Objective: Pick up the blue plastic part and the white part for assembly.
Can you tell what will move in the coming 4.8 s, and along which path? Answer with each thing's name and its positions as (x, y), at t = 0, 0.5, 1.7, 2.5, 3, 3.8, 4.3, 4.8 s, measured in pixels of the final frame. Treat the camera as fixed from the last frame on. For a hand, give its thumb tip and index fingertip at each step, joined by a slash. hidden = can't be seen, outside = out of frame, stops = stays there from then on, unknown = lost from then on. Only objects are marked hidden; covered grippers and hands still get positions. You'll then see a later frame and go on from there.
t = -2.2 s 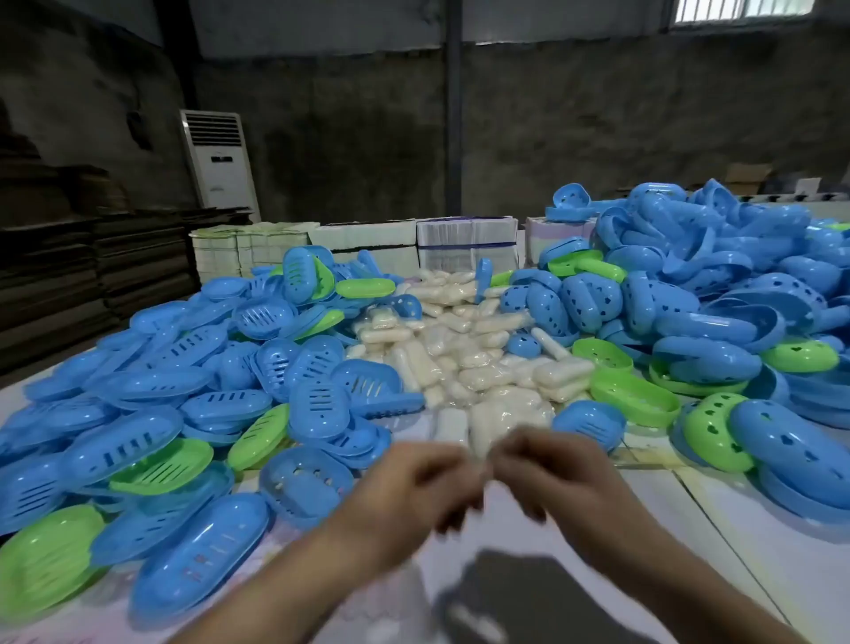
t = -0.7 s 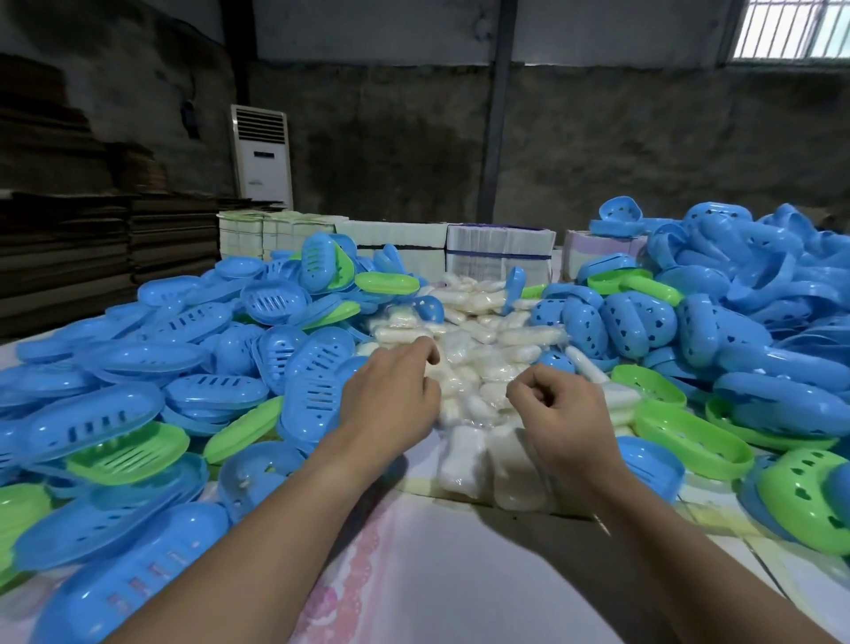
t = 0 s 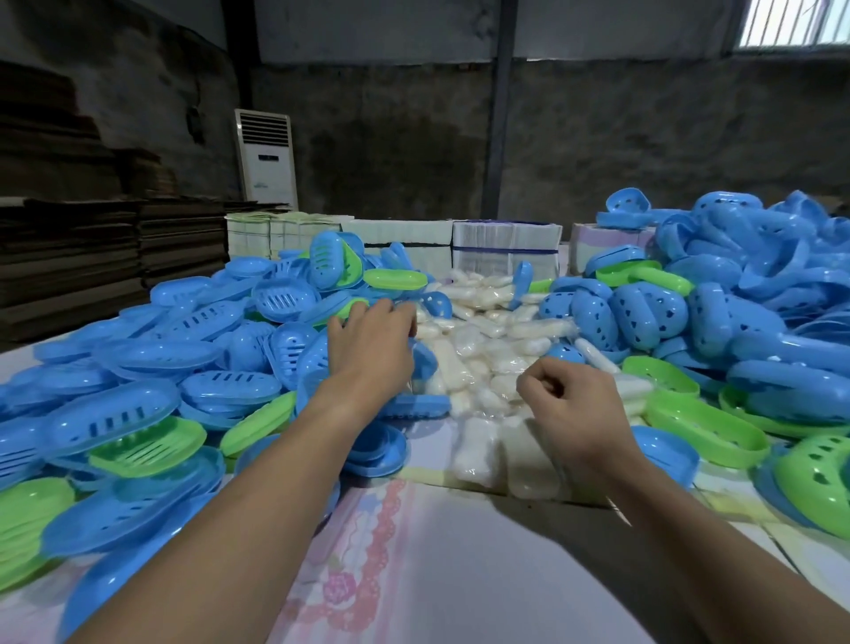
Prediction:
blue slotted soap dish base: (420, 361) (460, 372) (493, 375) (547, 400) (567, 409) (598, 410) (609, 414) (590, 406)
wrapped white soap bar: (531, 462) (528, 451) (518, 380) (528, 379) (545, 385) (553, 389) (564, 394) (550, 380)
blue perforated soap dish lid: (790, 392) (790, 392) (790, 392) (790, 392) (790, 392) outside (620, 393) (622, 418)
left hand: (391, 336)/(407, 326) (458, 368)/(460, 363) (481, 353)/(527, 358) (539, 394)/(514, 354) (540, 398)/(509, 361) (544, 404)/(536, 380) (554, 410)/(545, 380) (542, 389)/(528, 367)
right hand: (529, 382)/(530, 404) (503, 438)/(518, 398) (512, 407)/(505, 353) (517, 383)/(499, 369) (577, 361)/(561, 340) (759, 403)/(754, 376) (628, 351)/(614, 328) (595, 402)/(556, 360)

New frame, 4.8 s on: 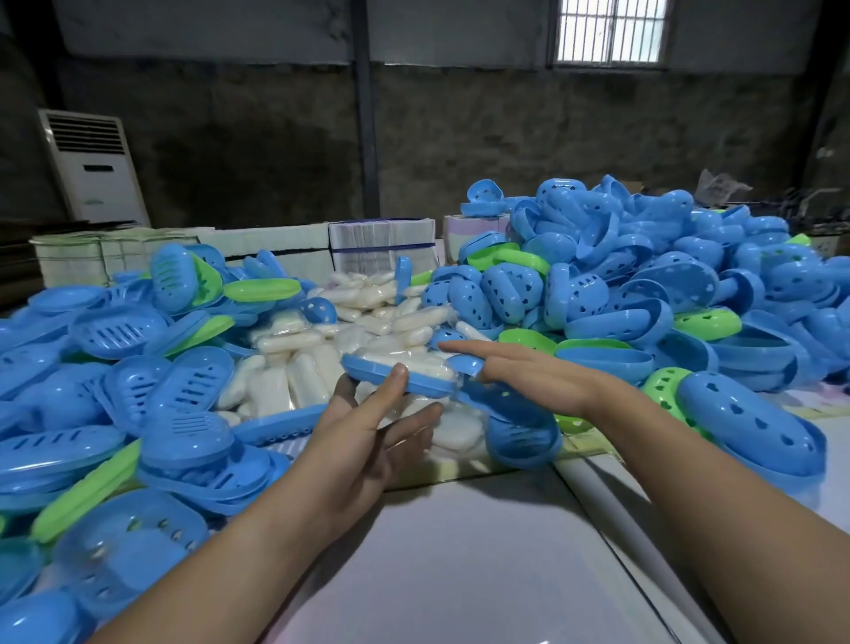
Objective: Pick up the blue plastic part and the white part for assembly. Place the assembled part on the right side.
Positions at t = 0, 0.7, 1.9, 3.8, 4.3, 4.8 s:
blue slotted soap dish base: (398, 377) (397, 380) (387, 389) outside outside hidden
blue perforated soap dish lid: (491, 386) (414, 349) (399, 376) outside outside hidden
right hand: (471, 377)/(431, 344) (413, 351)/(402, 311) (410, 357)/(385, 318) outside (708, 313)/(690, 306) (408, 394)/(388, 391)

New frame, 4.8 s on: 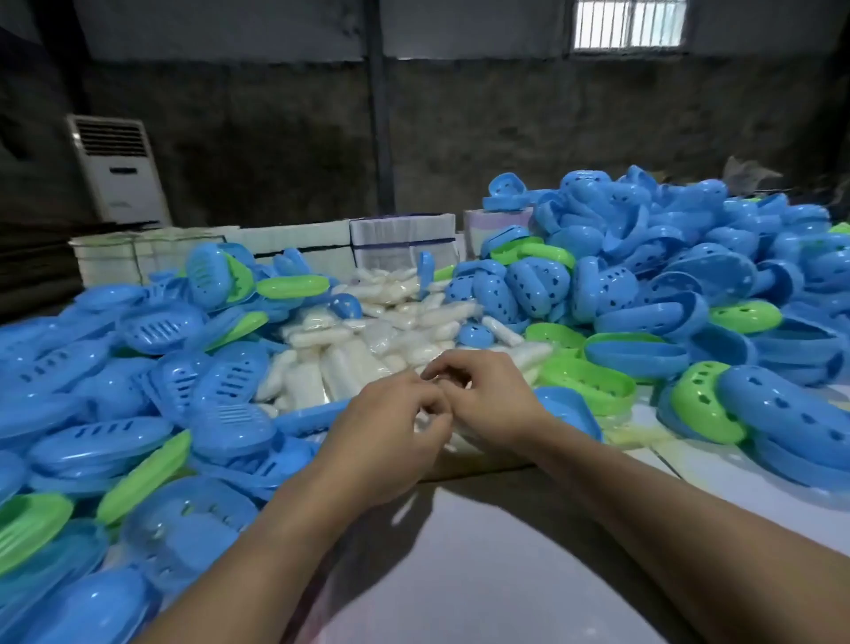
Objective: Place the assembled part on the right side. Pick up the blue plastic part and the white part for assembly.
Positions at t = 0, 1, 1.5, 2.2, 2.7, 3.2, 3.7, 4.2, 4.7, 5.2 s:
blue slotted soap dish base: (232, 432) (296, 377) (329, 350) (346, 349) (365, 355) (414, 369) (390, 350) (393, 357) (377, 349) (383, 353)
wrapped white soap bar: hidden (404, 446) (404, 446) (421, 439) (444, 337) (438, 364) (405, 341) (404, 343) (388, 333) (407, 344)
blue perforated soap dish lid: (637, 356) (637, 356) (637, 356) (637, 356) (637, 356) (637, 356) (660, 354) (595, 308) (511, 287) (416, 326)
left hand: (446, 414)/(455, 432) (259, 415)/(268, 399) (318, 321)/(346, 325) (351, 323)/(353, 331) (377, 337)/(369, 331) (419, 357)/(413, 345) (376, 335)/(389, 326) (389, 343)/(387, 338) (363, 324)/(376, 331) (378, 336)/(396, 324)
right hand: (440, 389)/(420, 386) (435, 397)/(421, 402) (417, 421)/(396, 407) (406, 463)/(396, 441) (452, 352)/(451, 334) (443, 354)/(416, 351) (585, 365)/(567, 348) (563, 334)/(540, 308) (502, 312)/(535, 246) (444, 337)/(435, 336)

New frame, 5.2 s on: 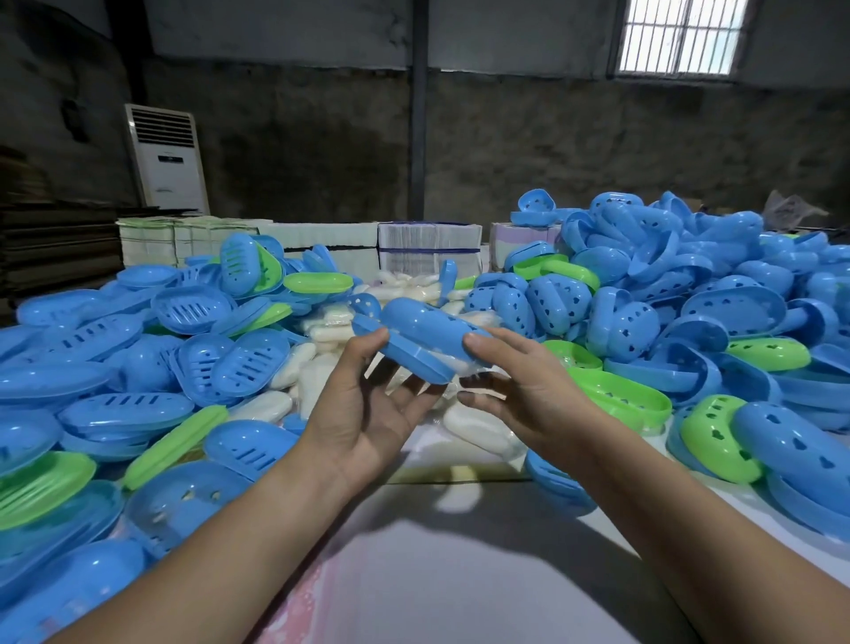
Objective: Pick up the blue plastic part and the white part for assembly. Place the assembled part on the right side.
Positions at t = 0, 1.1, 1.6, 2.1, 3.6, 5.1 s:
blue slotted soap dish base: (402, 351) (420, 351) (430, 357) (439, 362) (442, 372) hidden
blue perforated soap dish lid: (436, 329) (438, 342) (445, 351) (453, 357) (456, 368) hidden
left hand: (398, 335)/(416, 326) (428, 355)/(420, 316) (450, 370)/(432, 316) (446, 369)/(441, 319) (450, 381)/(436, 314) unknown
right hand: (462, 343)/(453, 341) (451, 358)/(437, 329) (453, 377)/(444, 339) (456, 354)/(449, 321) (462, 374)/(451, 320) unknown

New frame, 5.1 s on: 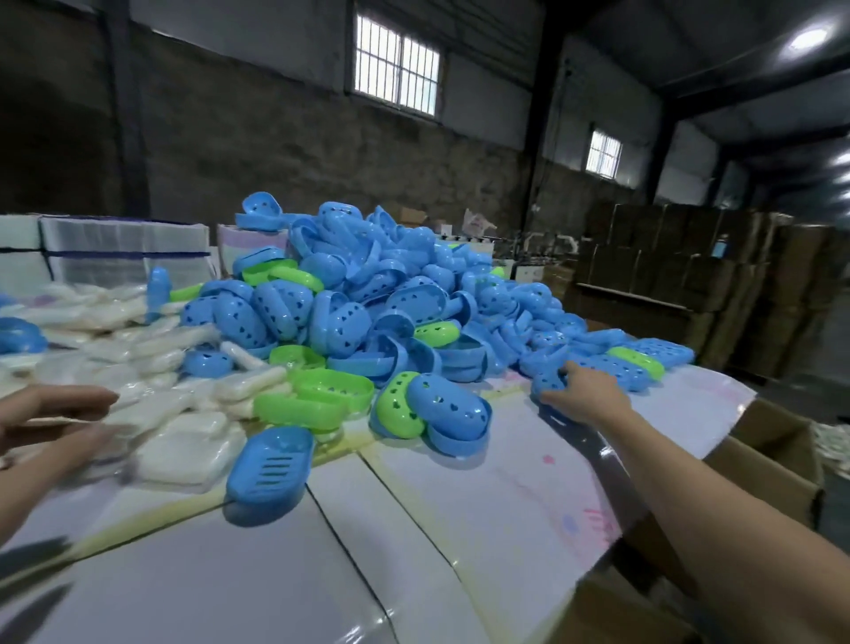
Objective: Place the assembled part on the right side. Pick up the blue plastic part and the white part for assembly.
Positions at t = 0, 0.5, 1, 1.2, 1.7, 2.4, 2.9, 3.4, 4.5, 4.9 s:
wrapped white soap bar: (186, 451) (186, 451) (186, 451) (186, 451) hidden hidden hidden hidden (165, 453) (163, 452)

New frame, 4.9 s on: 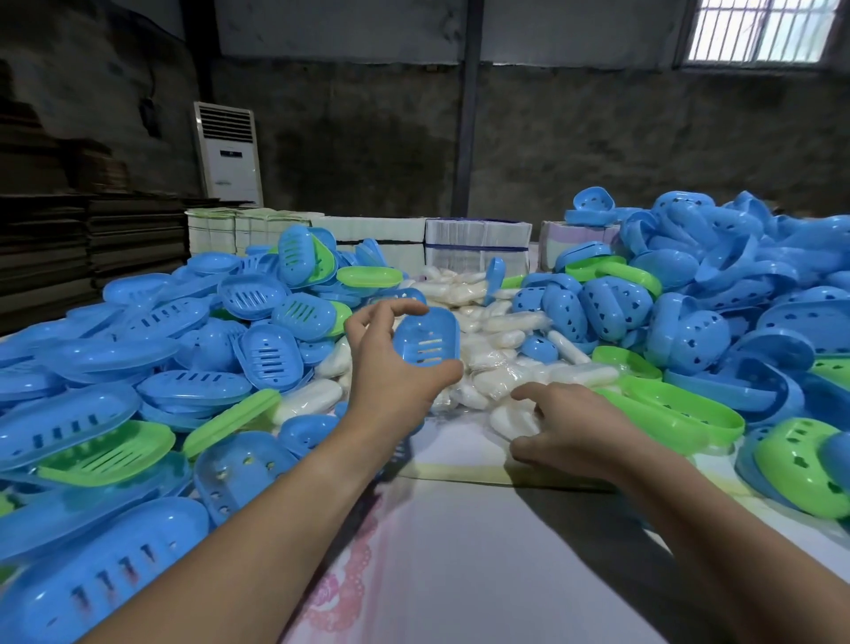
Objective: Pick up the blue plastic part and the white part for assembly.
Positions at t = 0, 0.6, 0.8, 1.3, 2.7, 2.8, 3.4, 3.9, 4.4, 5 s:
blue slotted soap dish base: (426, 340) (431, 363) (428, 359) (467, 376) (472, 374) (473, 373) (431, 356) (419, 349) stops
wrapped white soap bar: (518, 421) (516, 412) (533, 393) (505, 360) (480, 364) (481, 363) (434, 341) (421, 335) stops
blue perforated soap dish lid: (538, 349) (538, 349) (538, 349) (538, 349) (538, 349) (538, 349) (532, 343) (534, 328) (549, 327) (497, 360)
left hand: (456, 364)/(430, 310) (438, 338)/(439, 343) (422, 339)/(437, 342) (481, 408)/(475, 336) (518, 425)/(458, 321) (521, 424)/(456, 325) (466, 360)/(415, 314) (450, 353)/(412, 326) (447, 347)/(415, 339) (435, 366)/(417, 328)
right hand: (513, 442)/(505, 387) (515, 420)/(509, 399) (533, 373)/(525, 361) (514, 349)/(515, 327) (487, 372)/(464, 360) (487, 372)/(465, 354) (535, 355)/(540, 345) (535, 331)/(549, 346) (573, 302)/(596, 330) (480, 383)/(483, 363)

